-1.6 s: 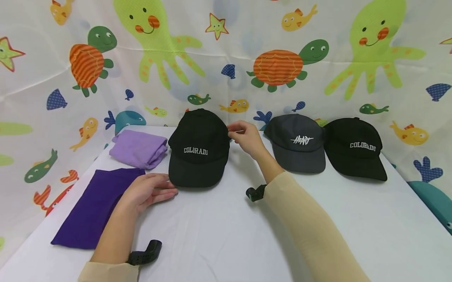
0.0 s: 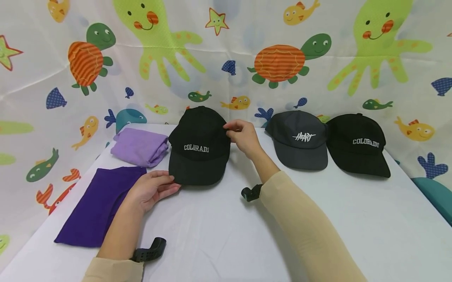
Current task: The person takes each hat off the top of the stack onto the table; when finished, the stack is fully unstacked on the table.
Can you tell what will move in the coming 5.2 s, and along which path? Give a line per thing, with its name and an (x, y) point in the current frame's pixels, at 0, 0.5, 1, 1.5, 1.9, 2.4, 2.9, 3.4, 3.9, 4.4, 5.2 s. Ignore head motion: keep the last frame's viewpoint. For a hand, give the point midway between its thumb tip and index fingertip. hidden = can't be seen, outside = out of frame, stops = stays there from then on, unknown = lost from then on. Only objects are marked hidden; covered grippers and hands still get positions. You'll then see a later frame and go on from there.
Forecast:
black cap with white COLORADO lettering: (199, 145) (199, 141) (205, 137) (213, 132) (225, 129) (239, 125) (253, 125) (253, 129) (257, 131) (258, 131) (252, 133)
left hand: (168, 176) (167, 172) (172, 167) (182, 165) (194, 161) (209, 156) (225, 156) (227, 159) (233, 161) (234, 161) (230, 159)
right hand: (221, 129) (224, 126) (230, 118) (240, 113) (252, 109) (266, 105) (278, 105) (277, 109) (281, 112) (282, 112) (270, 118)

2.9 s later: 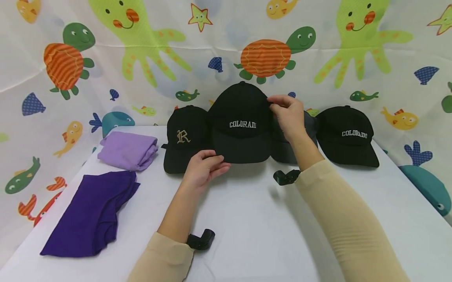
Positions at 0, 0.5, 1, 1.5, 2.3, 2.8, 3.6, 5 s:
left hand: (215, 155) (217, 158) (224, 160) (225, 160) (221, 158) (223, 156) (218, 156) (218, 164)
right hand: (266, 101) (265, 105) (270, 108) (271, 108) (259, 114) (262, 114) (256, 117) (257, 120)

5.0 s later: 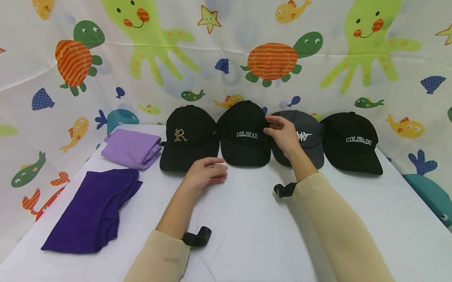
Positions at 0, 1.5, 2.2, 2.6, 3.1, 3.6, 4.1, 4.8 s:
left hand: (221, 165) (170, 165) (156, 168) (156, 166) (157, 166) (158, 166) (160, 166) (158, 160)
right hand: (262, 123) (244, 124) (230, 126) (220, 126) (211, 126) (210, 127) (211, 126) (213, 121)

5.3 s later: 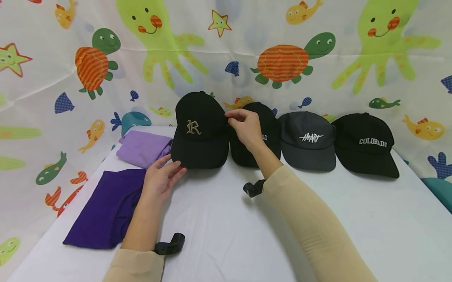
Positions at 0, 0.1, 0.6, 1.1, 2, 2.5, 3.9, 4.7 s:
black cap with gold letter R: (200, 129) (200, 129) (209, 127) (220, 128) (237, 130) (250, 131) (273, 139) (290, 142)
left hand: (169, 159) (170, 159) (180, 156) (191, 158) (205, 159) (218, 160) (245, 169) (262, 172)
right hand: (223, 116) (224, 116) (236, 113) (248, 113) (266, 115) (280, 114) (306, 120) (322, 123)

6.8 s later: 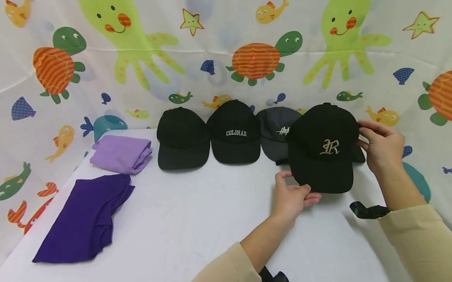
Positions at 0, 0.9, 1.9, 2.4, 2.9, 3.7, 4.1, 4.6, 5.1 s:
black cap with gold letter R: (325, 147) (345, 154) (354, 158) (352, 153) (349, 151) (346, 148) (344, 153) stops
left hand: (298, 178) (325, 186) (338, 190) (337, 181) (333, 174) (318, 176) (297, 172) (261, 165) (225, 162)
right hand: (356, 122) (377, 129) (382, 139) (376, 133) unknown

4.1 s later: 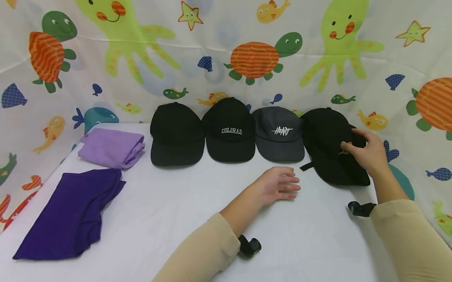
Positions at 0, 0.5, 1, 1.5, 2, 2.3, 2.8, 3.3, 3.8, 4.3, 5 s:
left hand: (292, 173) (257, 165) (221, 162) (193, 162) (164, 165) (156, 167) (151, 170) stops
right hand: (346, 133) (340, 132) (326, 128) (306, 121) (269, 118) (251, 118) (228, 121) (212, 120) (200, 117) (193, 116) (195, 118)

